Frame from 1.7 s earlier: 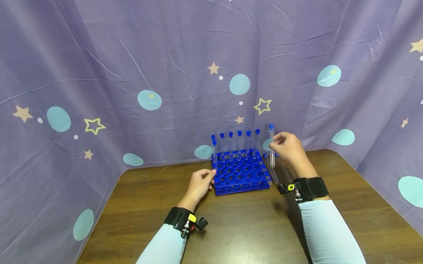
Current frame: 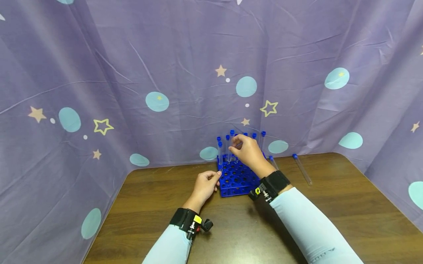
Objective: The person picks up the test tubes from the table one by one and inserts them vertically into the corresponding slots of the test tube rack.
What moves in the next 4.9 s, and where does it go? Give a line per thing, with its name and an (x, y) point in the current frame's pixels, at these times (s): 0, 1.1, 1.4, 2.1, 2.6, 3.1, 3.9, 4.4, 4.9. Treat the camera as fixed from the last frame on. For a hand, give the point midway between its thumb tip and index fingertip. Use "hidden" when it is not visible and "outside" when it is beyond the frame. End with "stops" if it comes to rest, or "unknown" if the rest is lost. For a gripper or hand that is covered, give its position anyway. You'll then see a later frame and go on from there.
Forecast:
clear test tube with blue cap: (231, 148) (229, 156) stops
right hand: (226, 146) (225, 156) (225, 156) (230, 155) (252, 150) (272, 151) (291, 161) (299, 167) (299, 169)

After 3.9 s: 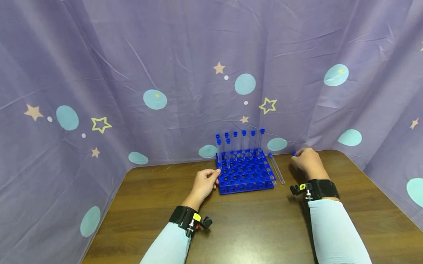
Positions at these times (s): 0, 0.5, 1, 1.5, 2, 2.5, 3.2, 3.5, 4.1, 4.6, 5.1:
clear test tube with blue cap: (299, 165) (301, 164) (301, 165) (299, 165) (292, 154) (280, 141) (256, 144) (243, 145) (238, 150) stops
right hand: (290, 159) (298, 165) (298, 167) (296, 167) (286, 153) (272, 139) (247, 140) (237, 144) (233, 150) (232, 152) (233, 155)

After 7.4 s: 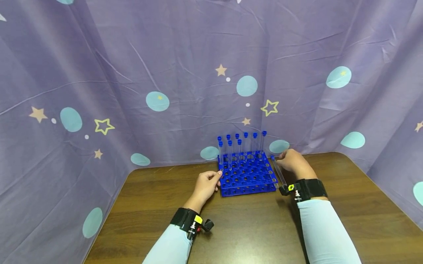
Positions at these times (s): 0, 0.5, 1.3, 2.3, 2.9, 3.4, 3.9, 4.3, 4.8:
clear test tube with blue cap: (279, 172) (279, 171) (279, 171) (269, 142) (252, 146) (248, 153) stops
right hand: (273, 161) (274, 166) (274, 169) (265, 138) (248, 143) (244, 150) (244, 153) (245, 154) (263, 156)

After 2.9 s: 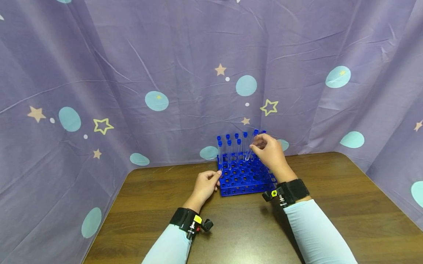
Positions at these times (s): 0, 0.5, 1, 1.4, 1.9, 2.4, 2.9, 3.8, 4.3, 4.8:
clear test tube with blue cap: (251, 146) (247, 153) stops
clear test tube with blue cap: (271, 173) (271, 173) (271, 173) (271, 173) (271, 173) (271, 173) (272, 172) (275, 171) (279, 154) (266, 142)
right hand: (248, 143) (243, 150) (243, 152) (245, 153) (262, 156) (268, 165) (266, 167) (268, 168) (271, 148) (262, 137)

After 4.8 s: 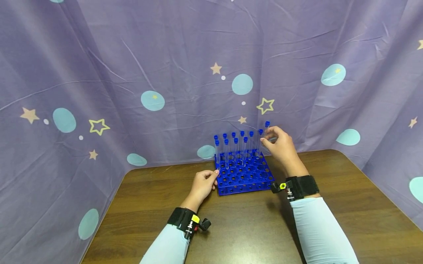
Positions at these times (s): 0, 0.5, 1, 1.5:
clear test tube with blue cap: (262, 141) (255, 146) (254, 151) (253, 152)
right hand: (258, 136) (251, 142) (250, 149) (249, 151)

